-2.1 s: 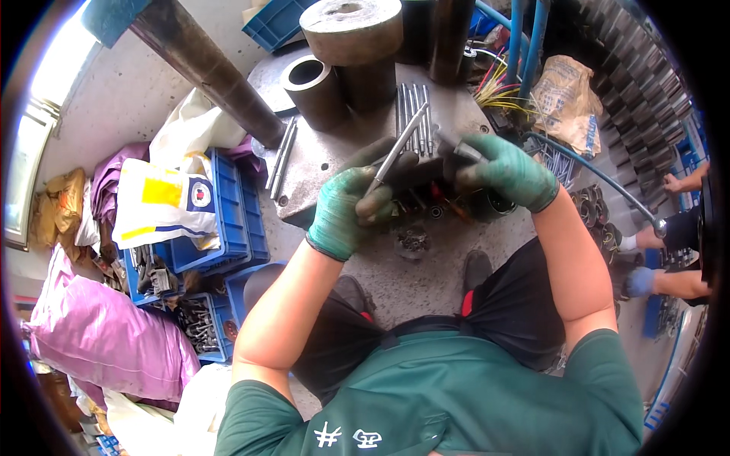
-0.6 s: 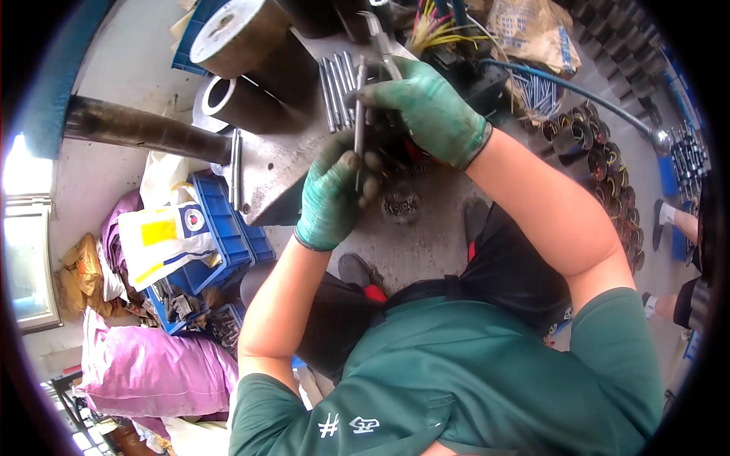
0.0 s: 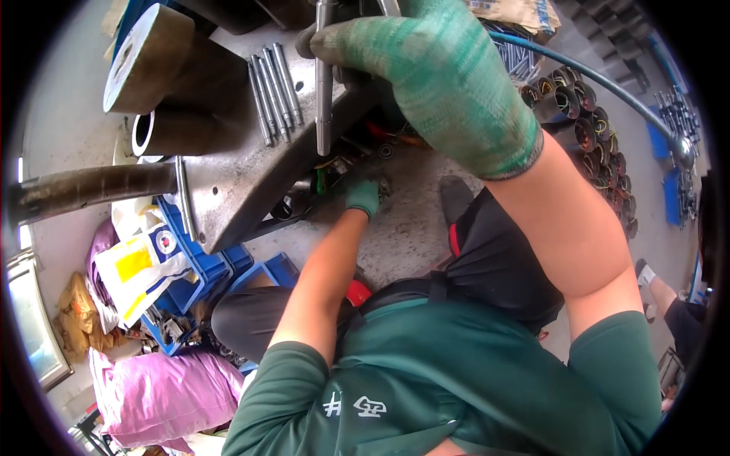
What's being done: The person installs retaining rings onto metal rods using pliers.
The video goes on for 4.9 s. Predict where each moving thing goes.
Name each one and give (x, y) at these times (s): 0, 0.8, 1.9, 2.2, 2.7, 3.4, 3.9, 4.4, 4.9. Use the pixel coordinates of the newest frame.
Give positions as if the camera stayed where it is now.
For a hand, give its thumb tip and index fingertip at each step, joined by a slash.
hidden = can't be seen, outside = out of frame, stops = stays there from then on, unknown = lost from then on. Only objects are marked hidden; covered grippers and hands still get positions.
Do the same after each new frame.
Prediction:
steel rod: hidden hidden hidden hidden hidden (346, 40) (305, 33) (282, 67) (274, 141)
retaining ring pliers: hidden hidden hidden hidden hidden outside outside outside (272, 94)
bunch of small retaining rings: hidden hidden hidden hidden hidden (366, 205) (245, 129) (253, 135) (253, 135)
left hand: (384, 191)/(384, 189) (377, 197)/(377, 191) (376, 194)/(373, 188) (379, 196)/(379, 188) (368, 194)/(370, 185) (357, 187)/(365, 181) (252, 125)/(252, 114) (216, 137)/(219, 124) (289, 171)/(270, 132)

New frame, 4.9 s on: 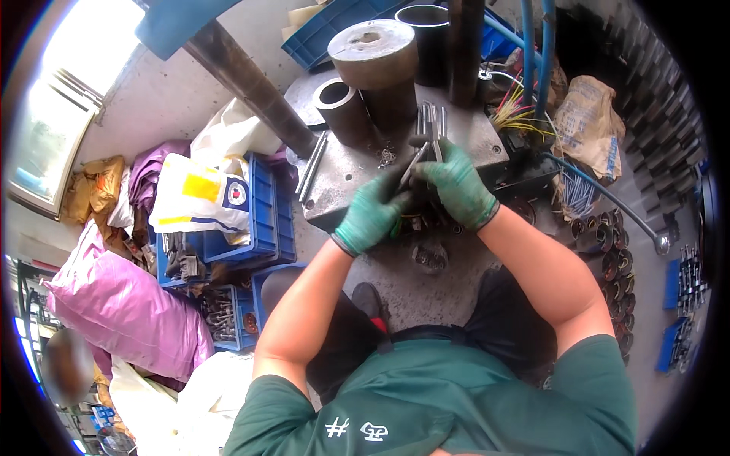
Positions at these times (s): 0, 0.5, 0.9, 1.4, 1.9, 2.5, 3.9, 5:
steel rod: (412, 168) (378, 174) (399, 207) (376, 174) (373, 177) (383, 168) (439, 202) hidden
retaining ring pliers: (435, 137) (461, 150) (452, 155) (434, 190) (429, 189) (442, 174) (478, 209) hidden
left hand: (408, 194)/(405, 160) (380, 189)/(370, 172) (390, 207)/(388, 193) (389, 180)/(392, 179) (388, 177)/(397, 178) (387, 175)/(396, 173) (430, 193)/(445, 189) (431, 240)/(443, 217)
right hand: (418, 165)/(413, 141) (446, 166)/(443, 153) (452, 186)/(449, 145) (459, 202)/(437, 169) (450, 203)/(431, 172) (464, 193)/(444, 162) (497, 227)/(473, 195) (478, 142)/(481, 130)

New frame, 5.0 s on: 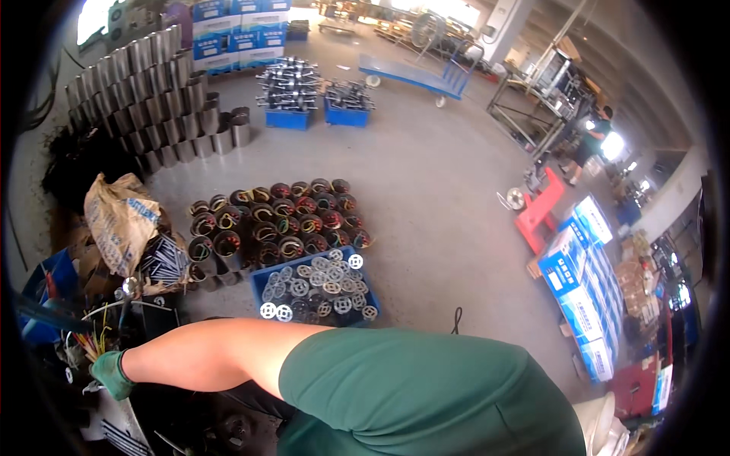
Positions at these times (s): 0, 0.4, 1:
left hand: (209, 455)/(185, 447) (217, 455)/(202, 445) (208, 453)/(193, 441)

